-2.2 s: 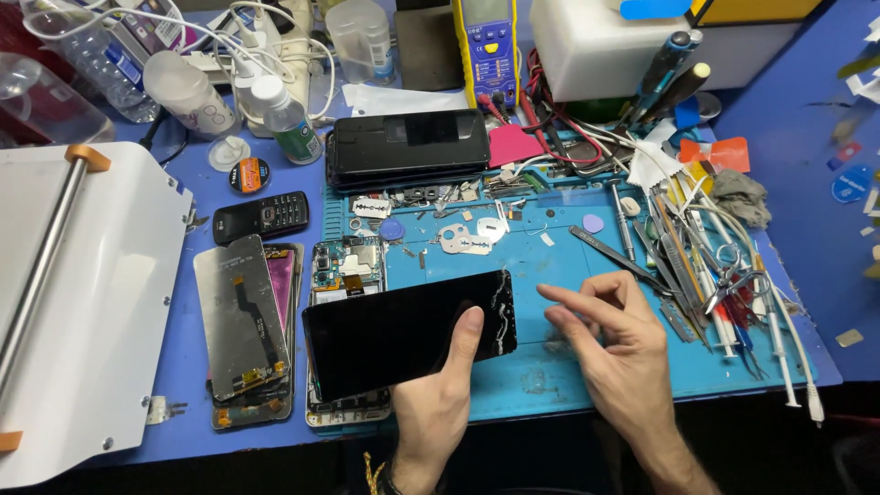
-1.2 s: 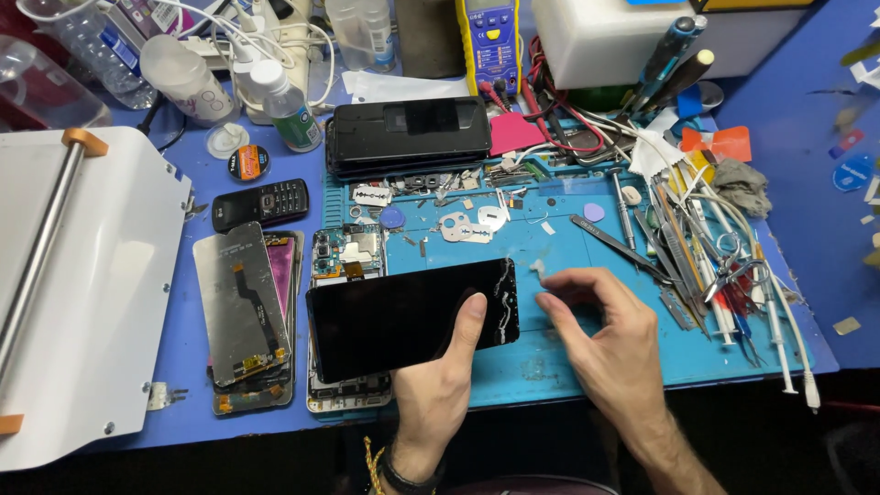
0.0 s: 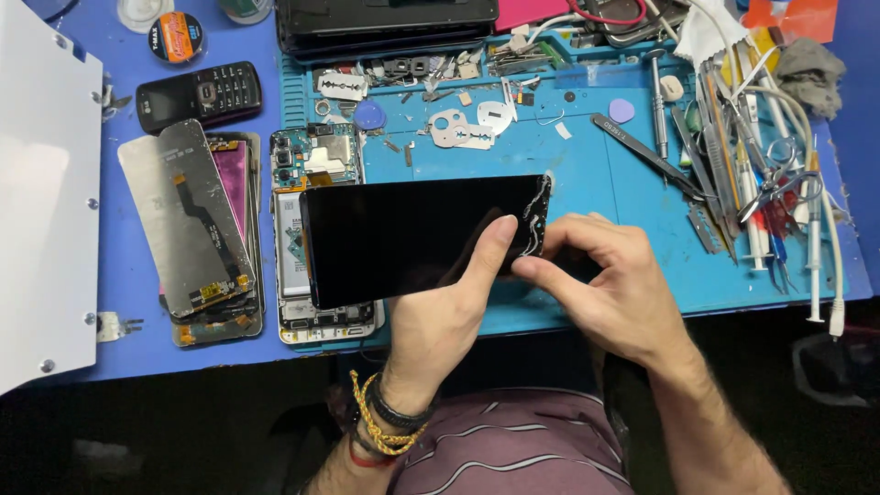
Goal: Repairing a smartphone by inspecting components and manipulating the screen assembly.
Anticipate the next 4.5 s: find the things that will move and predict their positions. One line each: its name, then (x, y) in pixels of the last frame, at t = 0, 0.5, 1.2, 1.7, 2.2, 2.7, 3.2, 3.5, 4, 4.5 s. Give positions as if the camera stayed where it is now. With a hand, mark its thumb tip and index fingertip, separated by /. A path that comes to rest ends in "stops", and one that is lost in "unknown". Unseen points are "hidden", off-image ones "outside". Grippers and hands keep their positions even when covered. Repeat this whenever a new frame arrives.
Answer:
black smartphone screen panel: (425, 241) (428, 238) (429, 235) (432, 237) (436, 239) (442, 241) (442, 244) (436, 241) (430, 240) (400, 243)
long strip of whitish adhesive: (531, 237) (532, 244) (535, 231) (538, 228) (541, 229) (545, 228) (544, 231) (553, 249) (547, 255) (542, 252)
left hand: (508, 236)/(500, 224) (506, 234)/(500, 235) (507, 241)/(501, 230) (512, 241)/(505, 234) (512, 241)/(505, 227) (516, 246)/(509, 227) (516, 246)/(513, 227) (513, 245)/(506, 226) (507, 237)/(498, 225) (486, 227)/(474, 227)
right hand: (522, 271)/(539, 268) (518, 284)/(542, 272) (536, 259)/(531, 282) (542, 254)/(537, 277) (546, 250)/(545, 260) (549, 247)/(549, 255) (545, 248)/(548, 262) (567, 233)/(568, 273) (556, 242)/(550, 253) (542, 274)/(544, 244)

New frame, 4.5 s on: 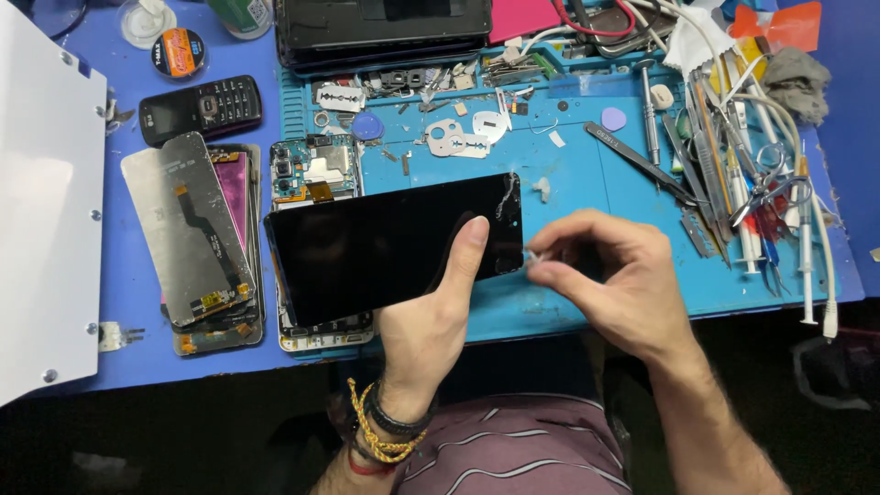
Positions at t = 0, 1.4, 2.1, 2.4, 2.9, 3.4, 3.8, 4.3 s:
black smartphone screen panel: (396, 249) (403, 246) (432, 253) (430, 252) (433, 266) (441, 262) (440, 265) (431, 258)
long strip of whitish adhesive: (535, 257) (542, 218) hidden hidden hidden hidden hidden hidden
left hand: (479, 233)/(468, 233) (482, 232)/(473, 243) (478, 242)/(479, 219) (486, 241)/(477, 222) (502, 249)/(490, 231) (505, 248)/(496, 231) (507, 252)/(495, 234) (498, 248)/(489, 237)
right hand: (535, 278)/(536, 249) (566, 220)/(565, 202) (521, 240)/(534, 266) (547, 228)/(549, 272) (533, 241)/(531, 232) (535, 230)/(539, 250) (530, 237)/(536, 244) (548, 224)/(529, 234)

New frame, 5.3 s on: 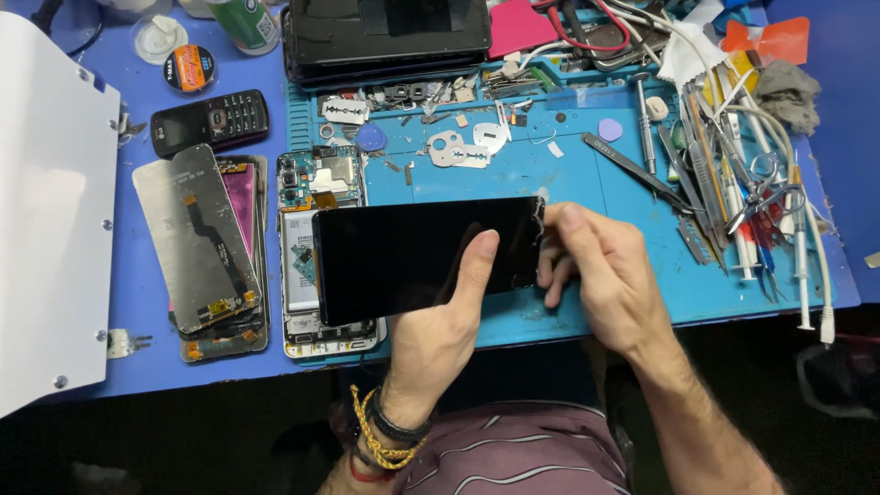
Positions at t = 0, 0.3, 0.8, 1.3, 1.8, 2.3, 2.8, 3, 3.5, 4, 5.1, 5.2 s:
black smartphone screen panel: (429, 258) (446, 267) (435, 263) (433, 263) (439, 263) (440, 264) (443, 266) (439, 265) (444, 264) (441, 263) stops
left hand: (492, 252)/(483, 235) (507, 262)/(494, 242) (496, 252)/(487, 234) (495, 253)/(488, 241) (499, 251)/(480, 226) (499, 258)/(495, 241) (504, 258)/(496, 243) (496, 274)/(499, 241) (502, 256)/(492, 238) stops
right hand: (566, 216)/(528, 230) (539, 231)/(545, 229) (545, 226)/(540, 214) (577, 209)/(539, 212) (555, 218)/(535, 213) (551, 217)/(532, 231) (553, 218)/(536, 236) (578, 207)/(536, 217) (556, 221)/(535, 221) (548, 224)/(522, 219) (545, 219)/(533, 223) (544, 214)/(535, 239)

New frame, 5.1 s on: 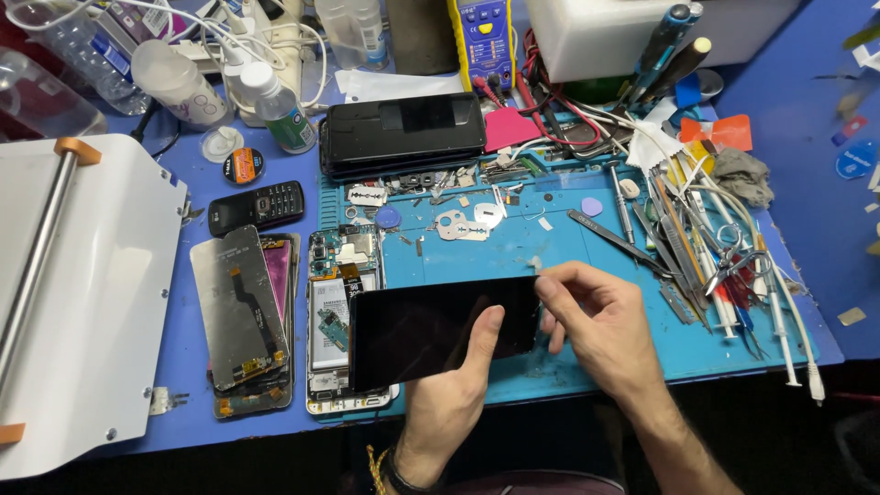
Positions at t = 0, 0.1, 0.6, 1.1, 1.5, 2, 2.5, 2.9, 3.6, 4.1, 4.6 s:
right hand: (543, 289)/(534, 293) (542, 285)/(536, 307) (563, 275)/(524, 268) (539, 296)/(529, 289) (545, 287)/(536, 300) (542, 288)/(534, 302) (559, 285)/(526, 288) (534, 307)/(525, 295) (534, 314)/(521, 288) (535, 310)/(522, 284) (530, 316)/(523, 293)

